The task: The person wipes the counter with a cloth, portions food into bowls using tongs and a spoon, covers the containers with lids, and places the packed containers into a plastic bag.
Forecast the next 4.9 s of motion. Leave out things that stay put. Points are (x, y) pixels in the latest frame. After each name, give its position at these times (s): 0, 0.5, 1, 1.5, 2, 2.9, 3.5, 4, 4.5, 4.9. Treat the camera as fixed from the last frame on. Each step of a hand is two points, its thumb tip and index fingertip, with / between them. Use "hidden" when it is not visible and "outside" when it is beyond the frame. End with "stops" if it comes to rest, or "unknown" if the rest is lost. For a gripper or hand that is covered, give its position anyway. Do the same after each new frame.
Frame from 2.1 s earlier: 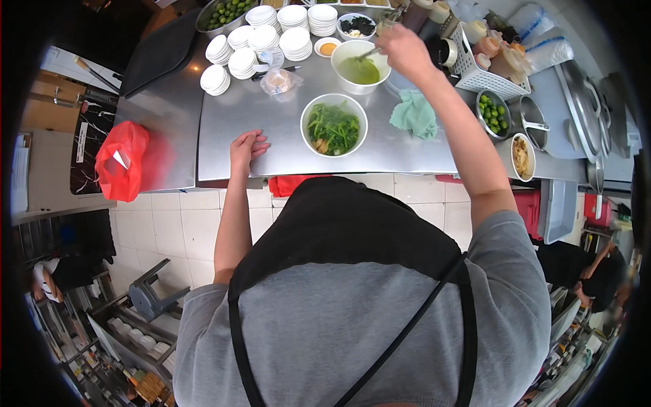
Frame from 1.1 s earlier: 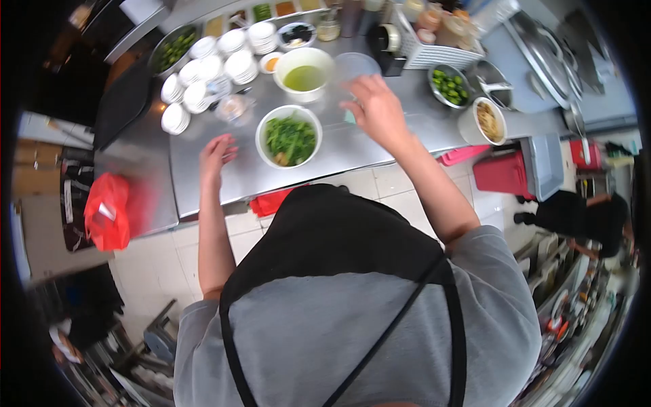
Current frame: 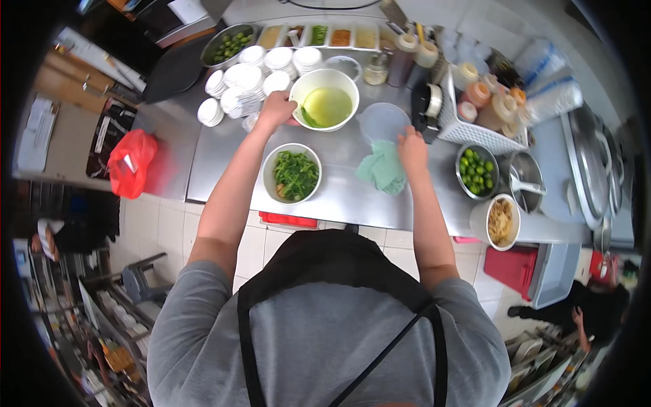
white paper bowl of green broth: (323, 100) (188, 197) (160, 297) (128, 295) (109, 289) (80, 262) (72, 263) (82, 289) hidden hidden
clear round plastic lid: (384, 124) (369, 124) (153, 243) (135, 231) (104, 231) (89, 211) (83, 214) (79, 217) (82, 223) (98, 253)
left hand: (292, 106)/(298, 105) (180, 213)/(186, 207) (165, 310)/(167, 306) (134, 307)/(136, 304) (113, 298)/(114, 296) (83, 268)/(84, 267) (75, 265)/(76, 264) (83, 283)/(84, 284) (89, 247)/(90, 247) (93, 225)/(92, 226)
right hand: (399, 137)/(406, 130) (406, 109)/(411, 95) (155, 222)/(150, 215) (135, 220)/(131, 219) (98, 223)/(97, 223) (87, 205)/(87, 205) (102, 186)/(102, 185) (80, 212)/(80, 211) (86, 217)/(87, 214) (105, 257)/(106, 255)

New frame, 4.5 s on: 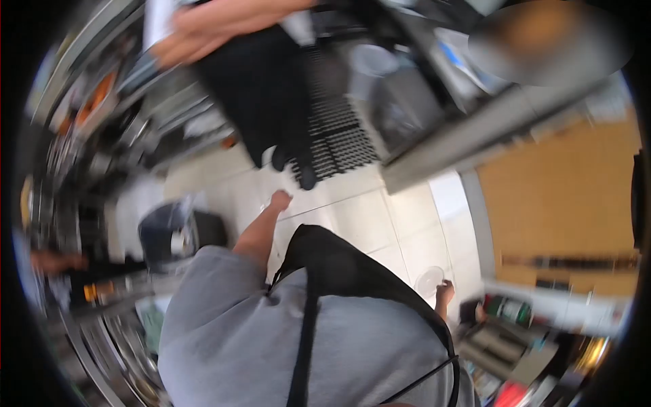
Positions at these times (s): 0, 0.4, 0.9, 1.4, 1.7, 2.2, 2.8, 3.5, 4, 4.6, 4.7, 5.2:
clear round plastic lid: (430, 283) (403, 373) (417, 386) (374, 394) outside outside outside outside outside outside outside outside
left hand: (289, 202)/(286, 201) (375, 229)/(370, 226) (464, 259)/(463, 255) (491, 367)/(491, 364) (481, 401)/(480, 402) outside outside outside outside outside outside outside
right hand: (442, 287)/(444, 281) (407, 380)/(410, 379) (414, 393)/(416, 392) (368, 401)/(363, 403) outside outside outside outside outside outside outside outside

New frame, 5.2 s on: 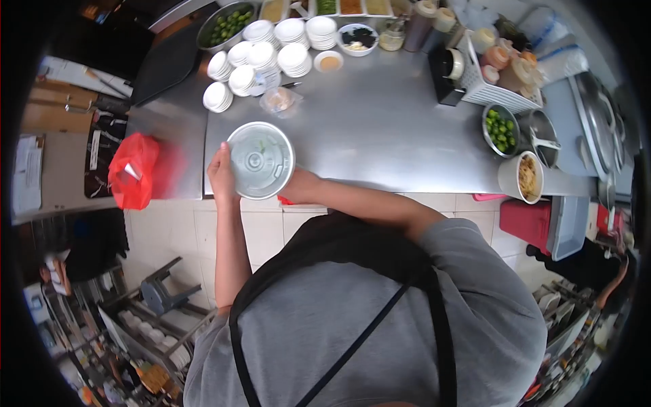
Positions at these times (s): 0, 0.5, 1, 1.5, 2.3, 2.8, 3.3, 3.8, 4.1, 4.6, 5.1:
white paper bowl of leafy greens: (259, 161) (350, 128) (351, 125) (351, 125) (351, 125) (347, 127) (347, 126) (283, 160) (191, 170) (116, 188) hidden
clear round plastic lid: (258, 160) (352, 128) (351, 125) (351, 125) (351, 125) (346, 126) (349, 124) (285, 157) (193, 163) (115, 184) hidden
mint green cloth: (441, 135) (471, 147) (459, 145) stops
strip of clear tape: hidden hidden hidden (452, 103) (367, 123) hidden hidden hidden hidden hidden hidden
white paper order slip: (132, 172) (132, 172) (132, 172) (132, 172) (132, 172) (132, 172) (132, 172) (132, 172) (132, 172) (127, 164) (123, 157)
left hand: (221, 145)/(236, 145) (325, 107)/(326, 110) (436, 103)/(433, 95) (445, 89)/(450, 94) (330, 66)/(328, 65) (316, 119)/(310, 117) (287, 143)/(281, 142) (130, 218)/(125, 218) (123, 197)/(118, 196) (112, 207)/(110, 201) (81, 194)/(78, 191)
right hand: (276, 190)/(264, 175) (461, 152)/(469, 145) (458, 98)/(470, 90) (466, 100)/(461, 99) (406, 174)/(407, 179) (368, 146)/(365, 122) (383, 121)/(379, 115) (305, 167)/(302, 157) (200, 168)/(198, 155) (121, 180)/(121, 180) (124, 173)/(124, 169)

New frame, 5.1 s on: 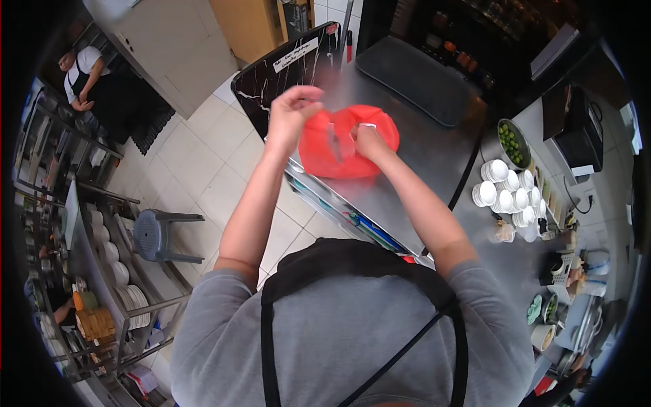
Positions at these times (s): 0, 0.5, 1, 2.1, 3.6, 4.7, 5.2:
red plastic bag: (346, 142) (355, 136) (374, 136) (361, 152) (361, 151) (362, 149) (355, 140)
white paper order slip: (368, 127) hidden hidden (409, 171) (408, 173) (419, 171) (413, 175)
left hand: (313, 99)/(313, 89) (357, 159)/(348, 122) (356, 144)/(360, 128) (375, 175)/(380, 169) (378, 178)/(380, 168) (440, 201)/(437, 198) (492, 313)/(491, 310)
right hand: (353, 143)/(353, 138) (355, 144)/(345, 127) (381, 145)/(371, 120) (420, 172)/(418, 163) (419, 176)/(417, 167) (464, 236)/(466, 228) (507, 335)/(508, 332)

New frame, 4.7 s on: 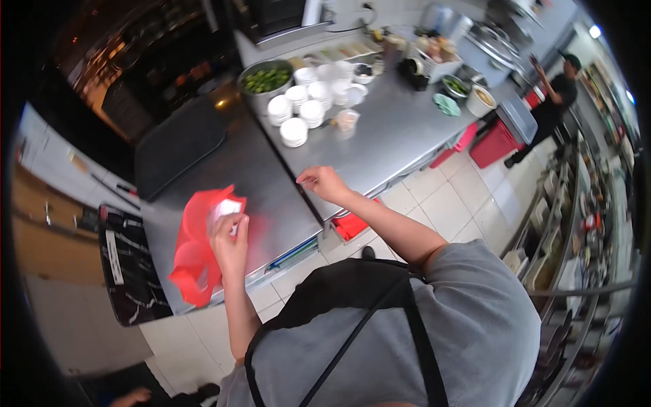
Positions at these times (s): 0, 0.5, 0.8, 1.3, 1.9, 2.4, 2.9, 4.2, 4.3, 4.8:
mint green cloth: (447, 105) (447, 105) (447, 105) (447, 103) (476, 129) (498, 130) (452, 105) (438, 96) stops
white paper bowl of brown noodles: (481, 100) (481, 100) (481, 100) (481, 100) (481, 100) (481, 103) (424, 112) (411, 106) stops
left hand: (244, 220)/(242, 220) (409, 176)/(406, 176) (445, 146)/(442, 146) (421, 102)/(419, 102) (474, 103)/(471, 105) (477, 103)/(474, 104) (412, 97)/(409, 96) (396, 100)/(393, 102) stops
right hand: (308, 185)/(301, 181) (453, 152)/(451, 150) (467, 148)/(465, 147) (451, 106)/(448, 98) (483, 132)/(481, 127) (506, 122)/(505, 124) (445, 89)/(443, 90) (475, 2)/outside outside outside

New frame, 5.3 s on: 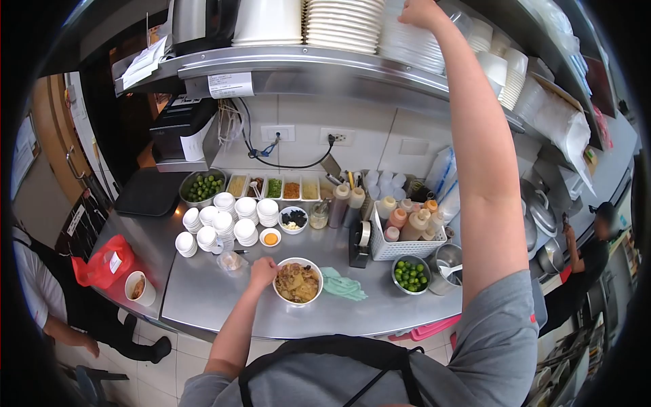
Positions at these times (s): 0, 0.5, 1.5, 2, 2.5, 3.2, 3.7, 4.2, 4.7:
clear round plastic lid: hidden hidden hidden hidden (298, 248) (296, 279) stops
left hand: (280, 268)/(273, 269) (279, 267)/(273, 269) (280, 268)/(273, 269) (279, 265)/(272, 266) (273, 256)/(277, 250) (274, 269)/(274, 265) (282, 261)/(282, 272) (289, 257)/(288, 262) (288, 256)/(286, 264)
right hand: (405, 13)/(412, 15) (413, 15)/(407, 13) (429, 22)/(422, 7) (449, 12)/outside (333, 245)/(330, 231) (313, 268)/(315, 262) (309, 260)/(314, 269) (299, 256)/(305, 261) (298, 255)/(302, 258)

